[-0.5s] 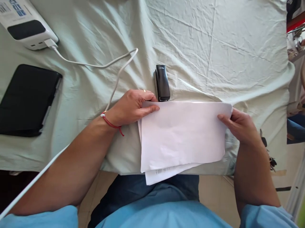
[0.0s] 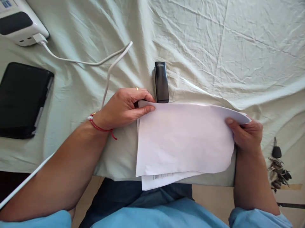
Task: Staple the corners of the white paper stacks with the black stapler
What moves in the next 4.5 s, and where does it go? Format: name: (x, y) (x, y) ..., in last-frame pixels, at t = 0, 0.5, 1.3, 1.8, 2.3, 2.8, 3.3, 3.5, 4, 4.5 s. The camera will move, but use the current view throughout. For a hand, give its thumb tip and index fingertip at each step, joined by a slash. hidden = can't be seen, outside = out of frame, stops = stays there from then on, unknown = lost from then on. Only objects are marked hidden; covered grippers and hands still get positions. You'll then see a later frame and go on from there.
white paper stack: (186, 139) (186, 138) (199, 142) (200, 137) (206, 140) (206, 149) (202, 141) (205, 142) (206, 142) (198, 139)
left hand: (155, 108)/(151, 109) (156, 104)/(158, 101) (154, 113)/(159, 113) (154, 114)/(150, 114) (156, 114)/(156, 115) (155, 109)/(153, 113) (155, 108)/(158, 108) (155, 108)/(159, 108) (156, 111)/(160, 112) (155, 106)/(147, 113)
right hand: (225, 118)/(230, 127) (225, 117)/(229, 122) (242, 114)/(243, 114) (245, 112)/(244, 112) (253, 112)/(245, 110) (247, 117)/(241, 118) (245, 115)/(241, 117) (246, 113)/(240, 114) (248, 113)/(242, 113) (243, 112)/(238, 112)

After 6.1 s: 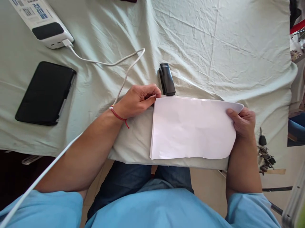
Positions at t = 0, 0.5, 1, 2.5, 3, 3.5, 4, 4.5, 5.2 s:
left hand: (158, 99)/(158, 100) (158, 99)/(159, 101) (163, 101)/(158, 101) (158, 100)/(162, 93) (158, 97)/(163, 92) (162, 95)/(177, 87) (161, 93)/(171, 93) (156, 95)/(172, 95) (160, 163)/(171, 158)

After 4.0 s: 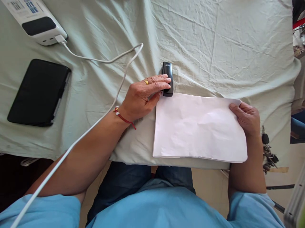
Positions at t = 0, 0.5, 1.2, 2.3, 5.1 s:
white paper stack: (199, 128) (195, 128) (194, 127) (194, 128) (190, 128)
left hand: (160, 91)/(171, 91) (155, 94)/(171, 93) (161, 163)/(172, 158) (114, 116)/(114, 91) unknown
right hand: (228, 105)/(227, 104) (226, 107)/(225, 111) (222, 109)/(224, 113) (220, 109)/(223, 112) (221, 109)/(221, 114)

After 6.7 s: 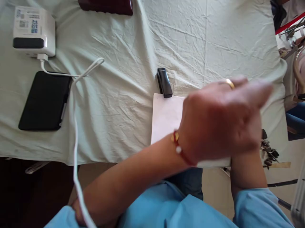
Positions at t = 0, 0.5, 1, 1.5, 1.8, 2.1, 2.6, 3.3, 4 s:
white charging cable: (74, 85) (73, 90) (72, 93) stops

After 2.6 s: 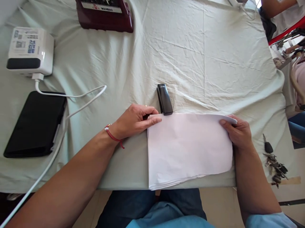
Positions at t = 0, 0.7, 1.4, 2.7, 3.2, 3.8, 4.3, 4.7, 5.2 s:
white paper stack: (190, 148) (192, 144) (191, 140) (194, 144) (207, 153) (193, 146) (192, 142) stops
left hand: (159, 120)/(154, 123) (160, 121)/(142, 123) (158, 120)/(148, 122) (156, 125)/(150, 126) (157, 119)/(161, 116) (154, 121)/(155, 124) (154, 120)/(148, 121) (156, 123)/(153, 119) (159, 120)/(163, 116)
right hand: (218, 120)/(223, 125) (222, 117)/(228, 122) stops

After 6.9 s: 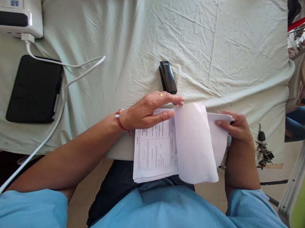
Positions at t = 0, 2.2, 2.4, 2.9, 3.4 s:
white paper stack: (181, 144) (192, 115) (195, 118) (198, 121) (198, 124)
left hand: (172, 117)/(186, 105) (171, 108)/(171, 103) (172, 107)/(169, 108) (168, 95)/(167, 94) (165, 103)/(165, 108)

